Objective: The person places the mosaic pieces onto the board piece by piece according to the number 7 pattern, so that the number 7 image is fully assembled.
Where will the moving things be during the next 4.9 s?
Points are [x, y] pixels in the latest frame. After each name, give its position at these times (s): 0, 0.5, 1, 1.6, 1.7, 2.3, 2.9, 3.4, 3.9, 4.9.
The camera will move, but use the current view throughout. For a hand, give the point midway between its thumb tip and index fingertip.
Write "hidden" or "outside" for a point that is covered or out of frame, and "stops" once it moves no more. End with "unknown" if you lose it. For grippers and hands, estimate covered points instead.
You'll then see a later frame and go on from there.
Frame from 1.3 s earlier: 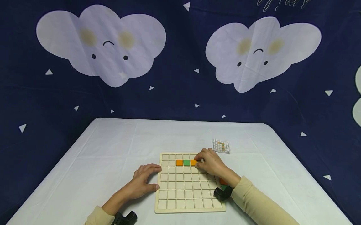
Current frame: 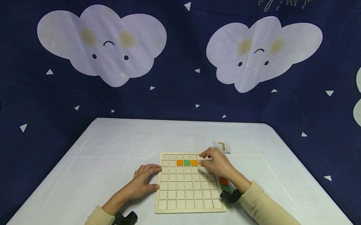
green square tile: hidden hidden hidden [225, 176] [225, 176] [225, 176] [225, 176] [225, 176] [226, 175] [218, 169]
right hand: [200, 161] [205, 162] [212, 164] [219, 169] [220, 170] [225, 174] [226, 176] [227, 177] [227, 177] [220, 170]

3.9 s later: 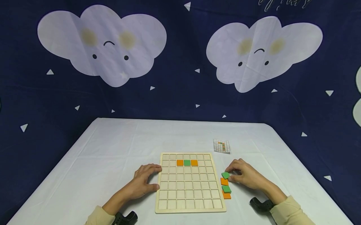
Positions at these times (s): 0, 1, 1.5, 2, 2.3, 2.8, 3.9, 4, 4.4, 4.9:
green square tile: [226, 175] [218, 169] [211, 169] [204, 167] [201, 165] [198, 163] [196, 165] [196, 165] [196, 168] [195, 169]
right hand: [227, 177] [220, 170] [213, 169] [206, 168] [203, 166] [200, 164] [198, 166] [198, 166] [198, 168] [197, 170]

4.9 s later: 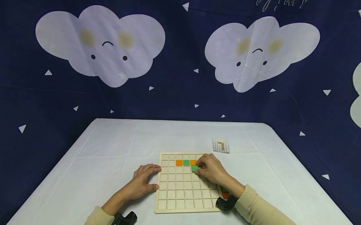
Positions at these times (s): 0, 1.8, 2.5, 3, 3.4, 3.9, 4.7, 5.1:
right hand: [197, 170] [198, 167] [205, 166] [211, 168] [215, 171] [221, 175] [225, 180] [224, 178]

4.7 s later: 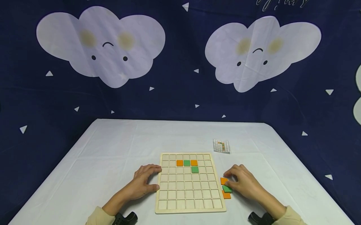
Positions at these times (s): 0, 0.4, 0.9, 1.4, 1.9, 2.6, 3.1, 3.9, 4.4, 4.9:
orange square tile: [225, 181] [224, 179] [224, 178] [224, 178] [222, 175] [211, 174] [202, 175] [197, 177] [195, 177] [195, 174]
right hand: [226, 180] [225, 178] [225, 179] [225, 179] [224, 177] [212, 175] [204, 176] [199, 177] stops

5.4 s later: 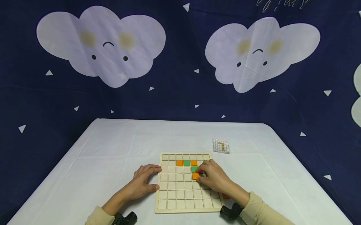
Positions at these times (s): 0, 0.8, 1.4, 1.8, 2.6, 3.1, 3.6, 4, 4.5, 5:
right hand: [197, 177] [197, 177] [202, 173] [208, 174] [220, 182] [224, 187] [227, 189] [227, 190] [227, 190] [226, 187]

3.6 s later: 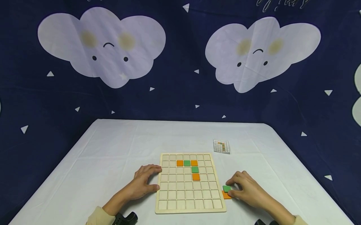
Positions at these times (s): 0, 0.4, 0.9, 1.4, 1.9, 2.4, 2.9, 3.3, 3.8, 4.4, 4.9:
green square tile: [227, 188] [227, 188] [227, 188] [225, 186] [219, 182] [213, 182] [206, 182] [200, 184] [198, 184] stops
right hand: [227, 190] [228, 190] [228, 190] [226, 187] [220, 185] [214, 184] [208, 185] [202, 186] [199, 186] stops

